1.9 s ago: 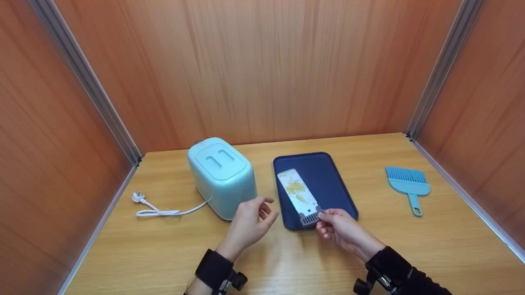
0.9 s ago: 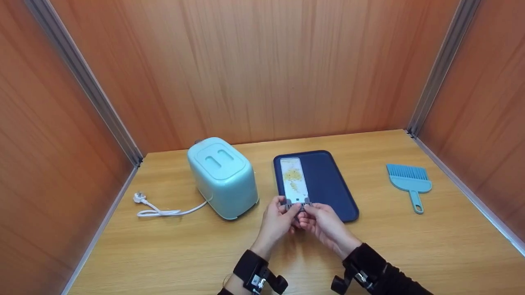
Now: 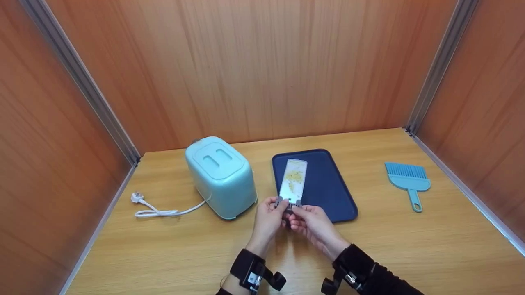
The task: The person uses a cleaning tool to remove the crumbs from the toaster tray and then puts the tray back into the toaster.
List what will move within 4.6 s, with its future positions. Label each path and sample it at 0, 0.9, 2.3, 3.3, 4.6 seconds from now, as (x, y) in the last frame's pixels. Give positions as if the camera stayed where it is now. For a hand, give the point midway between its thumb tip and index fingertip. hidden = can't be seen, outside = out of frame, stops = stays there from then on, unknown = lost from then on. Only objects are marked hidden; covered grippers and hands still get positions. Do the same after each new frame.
metal toaster crumb tray: (293, 184) (292, 186) (287, 190) (286, 191) (278, 197)
light blue hand brush: (408, 179) (408, 179) (407, 179) (401, 182) (305, 178)
left hand: (282, 201) (273, 195) (266, 196) (264, 196) (268, 188)
right hand: (287, 209) (303, 210) (418, 201) (416, 196) (322, 189)

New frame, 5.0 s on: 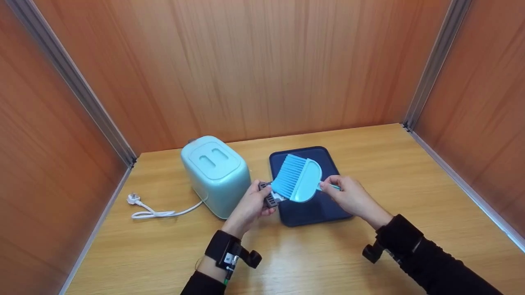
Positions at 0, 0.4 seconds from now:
light blue hand brush: (300, 179) (314, 176)
right hand: (317, 188) (330, 186)

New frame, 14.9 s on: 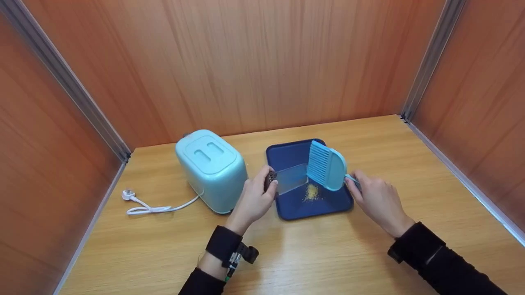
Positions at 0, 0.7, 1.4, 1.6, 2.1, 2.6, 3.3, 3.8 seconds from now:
light blue hand brush: (329, 166) (329, 168) (318, 174) (325, 173) (330, 171) (334, 161) (330, 168) (332, 169)
right hand: (345, 182) (346, 183) (336, 188) (342, 186) (346, 184) (350, 178) (346, 184) (349, 183)

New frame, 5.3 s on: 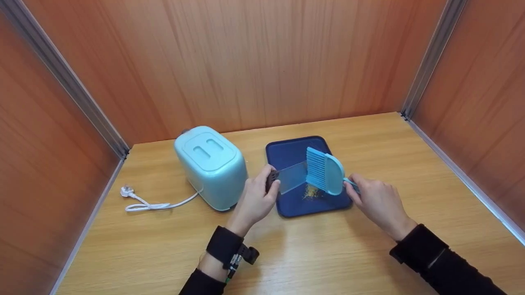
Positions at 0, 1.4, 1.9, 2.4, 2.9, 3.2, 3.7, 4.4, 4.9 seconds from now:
light blue hand brush: (326, 172) (324, 159) (337, 160) (323, 160) (326, 159) (336, 158) (317, 168) (322, 174) (329, 173)
right hand: (344, 186) (341, 176) (353, 176) (342, 179) (343, 177) (352, 175) (338, 185) (340, 189) (346, 186)

